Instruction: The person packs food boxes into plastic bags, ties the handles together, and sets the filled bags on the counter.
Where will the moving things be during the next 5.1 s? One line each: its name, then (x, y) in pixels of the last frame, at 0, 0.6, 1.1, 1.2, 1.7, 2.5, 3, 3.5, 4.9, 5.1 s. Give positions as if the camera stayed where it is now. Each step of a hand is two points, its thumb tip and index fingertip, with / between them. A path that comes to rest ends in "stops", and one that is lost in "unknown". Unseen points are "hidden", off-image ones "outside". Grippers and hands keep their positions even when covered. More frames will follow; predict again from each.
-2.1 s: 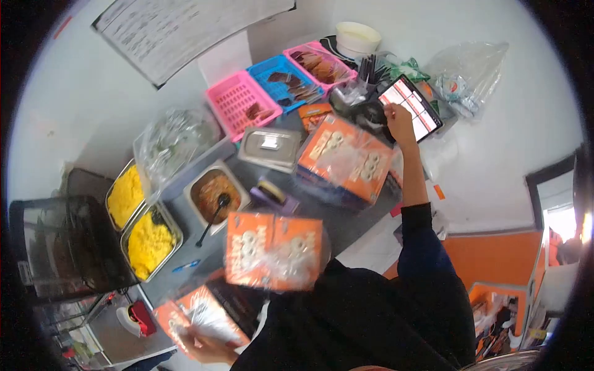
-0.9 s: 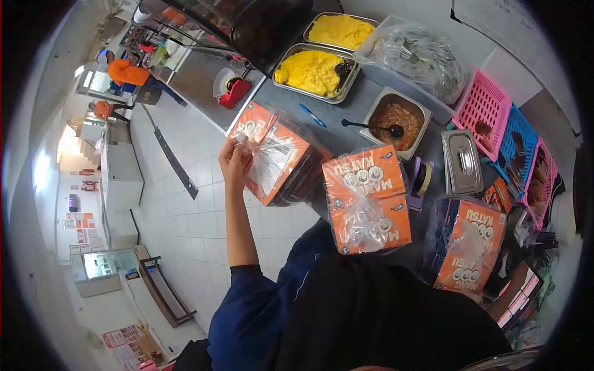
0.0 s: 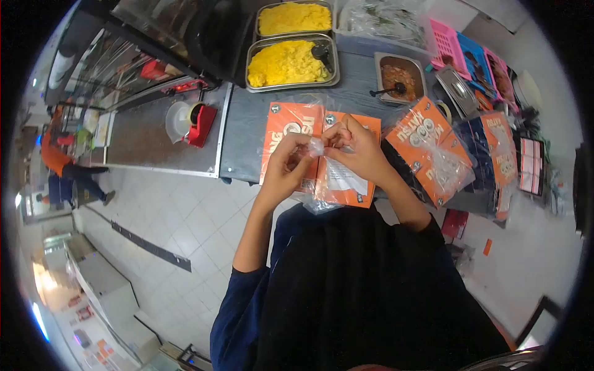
left hand: (316, 157)/(314, 143) (315, 161)/(310, 144) (310, 165)/(318, 153) (309, 166)/(315, 154) (308, 168)/(314, 154) (311, 173)/(319, 161) (307, 172)/(313, 158) (308, 163)/(311, 153) (323, 166)/(323, 160) (324, 167)/(323, 161)
right hand: (324, 152)/(345, 139) (334, 151)/(350, 145) (326, 151)/(322, 147) (326, 150)/(323, 147) (344, 137)/(342, 134) (337, 138)/(330, 134) (338, 131)/(336, 127) (324, 152)/(319, 146) (334, 166)/(335, 160) (337, 166)/(336, 159)

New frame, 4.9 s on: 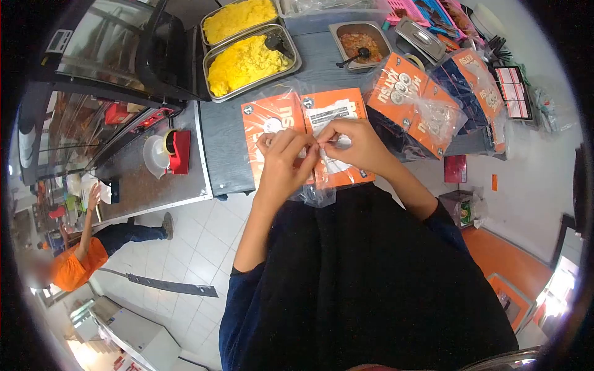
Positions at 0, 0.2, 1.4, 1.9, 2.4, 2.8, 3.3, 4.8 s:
large clear plastic bag: hidden hidden hidden hidden hidden hidden (520, 141) (558, 167)
left hand: (314, 151)/(312, 145) (316, 152)/(313, 146) (313, 152)/(311, 144) (311, 152)/(311, 141) (312, 144)/(306, 138) (368, 111)/(335, 90) (518, 175)/(518, 173) (517, 160)/(522, 151)
right hand: (326, 148)/(324, 142) (328, 146)/(325, 140) (330, 140)/(325, 131) (330, 147)/(322, 139) (343, 142)/(345, 139) (482, 131)/(485, 130) (521, 155)/(523, 148) (566, 171)/(563, 169)

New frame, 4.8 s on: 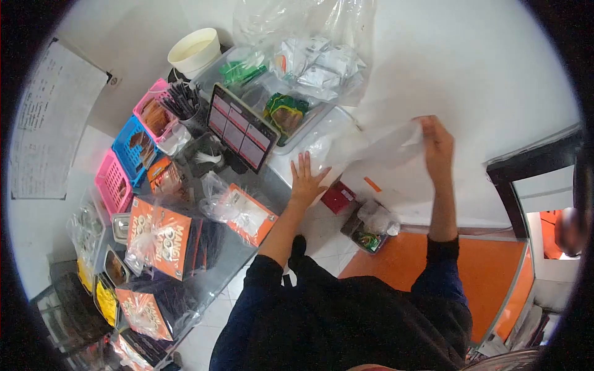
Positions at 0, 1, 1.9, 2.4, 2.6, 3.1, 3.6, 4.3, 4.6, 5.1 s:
large clear plastic bag: (385, 148) (291, 287) (228, 343) (220, 364) (218, 367) (215, 359) (202, 369) outside outside (139, 370)
left hand: (329, 189)/(329, 166) (247, 313)/(255, 302) (219, 355)/(213, 353) (207, 365)/(199, 365) (196, 367)/(192, 369) (217, 363)/(191, 357) outside outside outside outside
right hand: (418, 125)/(413, 126) (348, 273)/(334, 261) (231, 333)/(239, 330) (210, 360)/(206, 358) (213, 365)/(213, 362) (202, 356)/(202, 351) (193, 366)/(189, 363) outside outside outside

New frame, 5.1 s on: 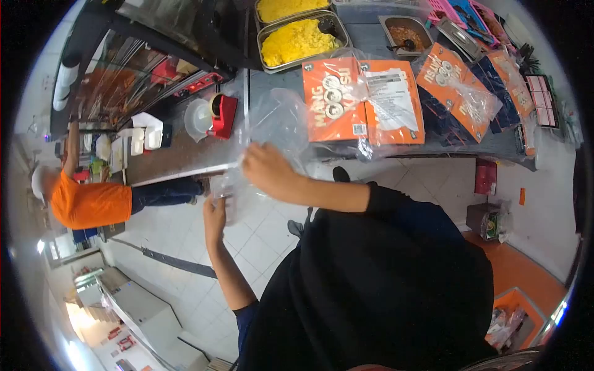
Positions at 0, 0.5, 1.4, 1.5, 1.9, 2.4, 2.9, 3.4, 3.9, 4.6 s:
bagged stack of orange food boxes with receipt: (362, 102) (362, 102) (362, 102) (362, 102) (362, 102) (360, 104) (358, 100) (331, 77) (239, 80) (292, 119)
large clear plastic bag: (269, 139) (238, 143) (273, 119) (268, 118) (252, 119) (268, 121) (260, 112) (264, 115) (235, 120) (277, 131)
left hand: (217, 195)/(216, 188) (188, 151)/(174, 142) (254, 136)/(265, 112) (262, 115)/(266, 95) (248, 78)/(249, 71) (241, 85)/(238, 82) (213, 121)/(199, 126) (224, 122)/(217, 121) (242, 128)/(254, 124) (268, 97)/(274, 101)
right hand: (257, 176)/(240, 157) (282, 140)/(283, 133) (295, 124)/(293, 113) (267, 128)/(269, 121) (231, 121)/(235, 110) (349, 98)/(377, 76) (353, 84)/(359, 87) outside outside (309, 62)/(315, 94)

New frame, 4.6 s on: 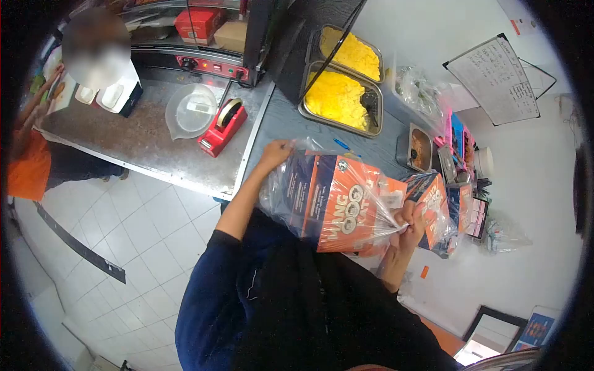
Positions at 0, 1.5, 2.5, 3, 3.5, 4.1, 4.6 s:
bagged stack of orange food boxes with receipt: (342, 202) (364, 192) (363, 179) (346, 184) (349, 187) (372, 226) (376, 233)
large clear plastic bag: (283, 181) (305, 193) (310, 203) (296, 200) (294, 218) (322, 217) (327, 224)
left hand: (295, 143)/(292, 147) (277, 162)/(278, 158) (296, 205)/(299, 212) (298, 224)/(285, 214) (273, 212)/(271, 209) (331, 155)/(346, 162) (363, 160)/(360, 162)
right hand: (426, 203)/(411, 223) (441, 181)/(427, 200) (428, 154)/(424, 169) (414, 152)/(417, 163) (424, 157)/(422, 171) (452, 214)/(445, 242) (442, 239)/(435, 257)

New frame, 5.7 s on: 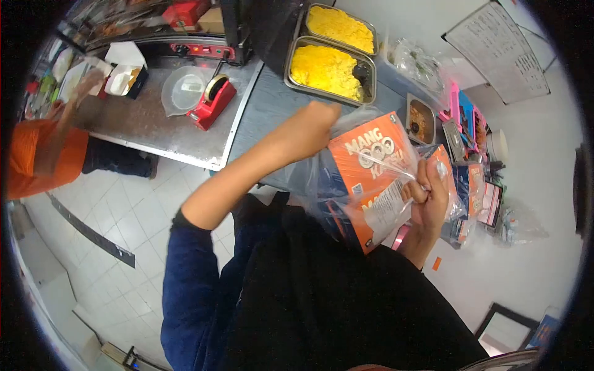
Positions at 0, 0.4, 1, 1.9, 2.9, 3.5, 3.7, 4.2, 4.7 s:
bagged stack of orange food boxes with receipt: (367, 181) (364, 161) (346, 151) (346, 150) (346, 150) (346, 150) (346, 150) (351, 141) (345, 149)
large clear plastic bag: (329, 176) (320, 169) (332, 177) (342, 182) (354, 193) (346, 167) (322, 159) (339, 151) (361, 140)
left hand: (325, 136)/(330, 121) (291, 169)/(309, 175) (289, 185)/(284, 188) (313, 217)/(314, 213) (309, 230)/(310, 215) (344, 96)/(339, 96) (344, 100)/(341, 99) (367, 90)/(369, 85) (382, 52)/(387, 53)
right hand: (440, 159)/(430, 186) (446, 127)/(434, 158) (375, 162)/(385, 153) (362, 236)/(366, 226) (370, 236)/(378, 225) (328, 235)/(336, 220) (374, 189)/(380, 181) (380, 136)/(374, 140) (379, 134)/(375, 142)

